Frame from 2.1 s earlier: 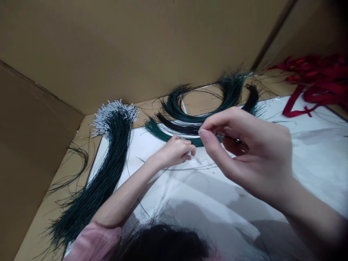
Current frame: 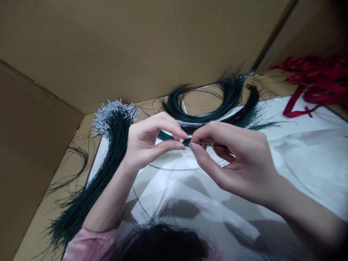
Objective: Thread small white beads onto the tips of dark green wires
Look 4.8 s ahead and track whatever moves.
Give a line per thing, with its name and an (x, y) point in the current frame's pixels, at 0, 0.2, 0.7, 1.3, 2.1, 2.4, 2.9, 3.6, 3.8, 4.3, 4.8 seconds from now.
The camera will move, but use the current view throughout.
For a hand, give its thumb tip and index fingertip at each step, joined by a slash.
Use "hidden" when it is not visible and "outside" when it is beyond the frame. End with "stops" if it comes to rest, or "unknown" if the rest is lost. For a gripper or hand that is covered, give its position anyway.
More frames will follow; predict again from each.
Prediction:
left hand: (187, 149)/(186, 139) (187, 147)/(184, 141) (191, 152)/(183, 139) (190, 150)/(182, 137) (191, 153)/(183, 136) (192, 151)/(184, 135) (191, 156)/(186, 136) (191, 152)/(187, 132) (192, 153)/(186, 133) (190, 149)/(187, 130) (187, 145)/(185, 131)
right hand: (196, 146)/(196, 152) (197, 145)/(197, 152) (196, 146)/(196, 152) (195, 146)/(195, 152) (195, 145)/(194, 152) (196, 145)/(195, 151) (197, 146)/(194, 151) (195, 147)/(192, 150) (195, 145)/(190, 148) (195, 146)/(190, 149) (197, 141)/(195, 141)

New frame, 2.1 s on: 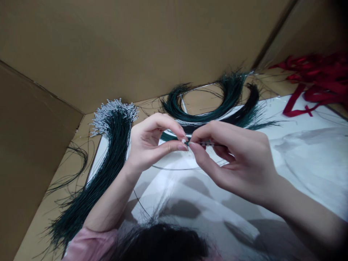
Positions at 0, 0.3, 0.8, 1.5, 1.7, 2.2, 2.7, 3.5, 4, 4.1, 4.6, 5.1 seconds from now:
left hand: (191, 153)/(183, 136) (192, 151)/(184, 135) (192, 156)/(186, 136) (191, 152)/(187, 132) (192, 152)/(186, 133) (190, 149)/(187, 130) (187, 145)/(185, 130) (184, 142)/(189, 133) (185, 142)/(189, 134) (184, 142)/(188, 134) (181, 141)/(186, 128) (184, 142)/(191, 131)
right hand: (195, 145)/(195, 152) (196, 145)/(195, 151) (197, 145)/(194, 151) (195, 146)/(192, 150) (196, 145)/(190, 148) (196, 145)/(191, 149) (197, 141)/(195, 140) (195, 143)/(194, 143) stops

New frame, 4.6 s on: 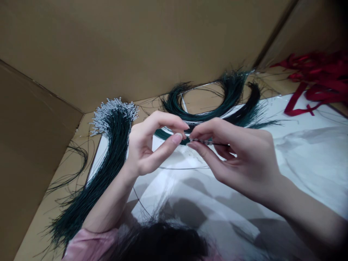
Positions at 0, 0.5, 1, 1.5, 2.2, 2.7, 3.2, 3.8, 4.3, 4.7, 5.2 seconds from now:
small bunch of dark green wires with white beads: (210, 143) (210, 143) (209, 142) (210, 143) (210, 145) (210, 145) (210, 146) (210, 148) stops
left hand: (182, 139)/(188, 127) (185, 141)/(192, 130) (188, 140)/(193, 132) (186, 139)/(191, 133) (183, 129)/(191, 129) (185, 135)/(190, 136) (187, 138)/(194, 142) (190, 138)/(189, 151) (190, 137)/(187, 152) stops
right hand: (195, 142)/(195, 144) (195, 142)/(195, 144) (195, 144)/(194, 143) (196, 142)/(194, 146) (196, 145)/(195, 149) (196, 145)/(193, 149) (196, 144)/(193, 146) (196, 146)/(195, 139) (195, 150)/(195, 140) (196, 150)/(198, 137) (197, 150)/(199, 133)

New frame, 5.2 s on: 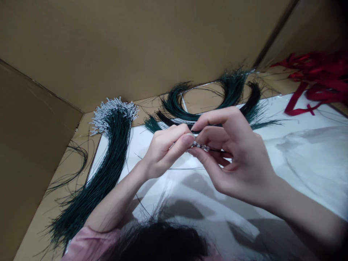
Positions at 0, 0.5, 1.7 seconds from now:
left hand: (192, 137)/(185, 152) (191, 137)/(184, 151) (181, 148)/(183, 144)
right hand: (197, 150)/(199, 133) (195, 150)/(198, 133) (204, 151)/(209, 164)

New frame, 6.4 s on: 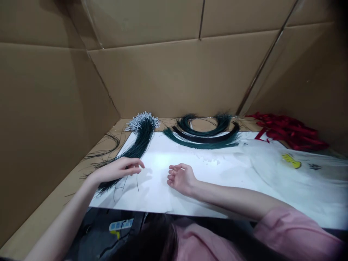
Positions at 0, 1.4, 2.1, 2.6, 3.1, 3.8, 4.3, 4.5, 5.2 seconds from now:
left hand: (142, 169)/(144, 170) (176, 145)/(176, 145) (176, 144)/(175, 144) (185, 129)/(187, 133) (212, 143)/(217, 137) (208, 142)/(218, 130) (208, 138)/(224, 127) (207, 137)/(224, 125) (203, 136)/(219, 128)

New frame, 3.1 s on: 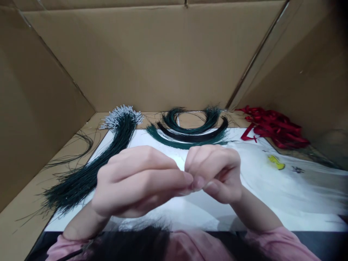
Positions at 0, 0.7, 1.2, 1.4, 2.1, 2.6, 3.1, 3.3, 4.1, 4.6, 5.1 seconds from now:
left hand: (184, 186)/(191, 180) (181, 174)/(196, 161) (183, 166)/(204, 157) (181, 165)/(204, 154) (176, 164)/(197, 159) (180, 162)/(202, 160) (176, 159)/(192, 160) (177, 158)/(196, 159) (175, 122)/(178, 119) (179, 126)/(182, 124) (181, 131)/(180, 130)
right hand: (201, 188)/(199, 193) (191, 164)/(187, 169) (190, 158)/(188, 166) (191, 160)/(187, 166) (193, 159)/(186, 161) (199, 160)/(194, 161) (205, 151)/(203, 167) (202, 152)/(203, 168) (192, 176)/(196, 179) (189, 164)/(192, 169) (170, 167)/(171, 168)

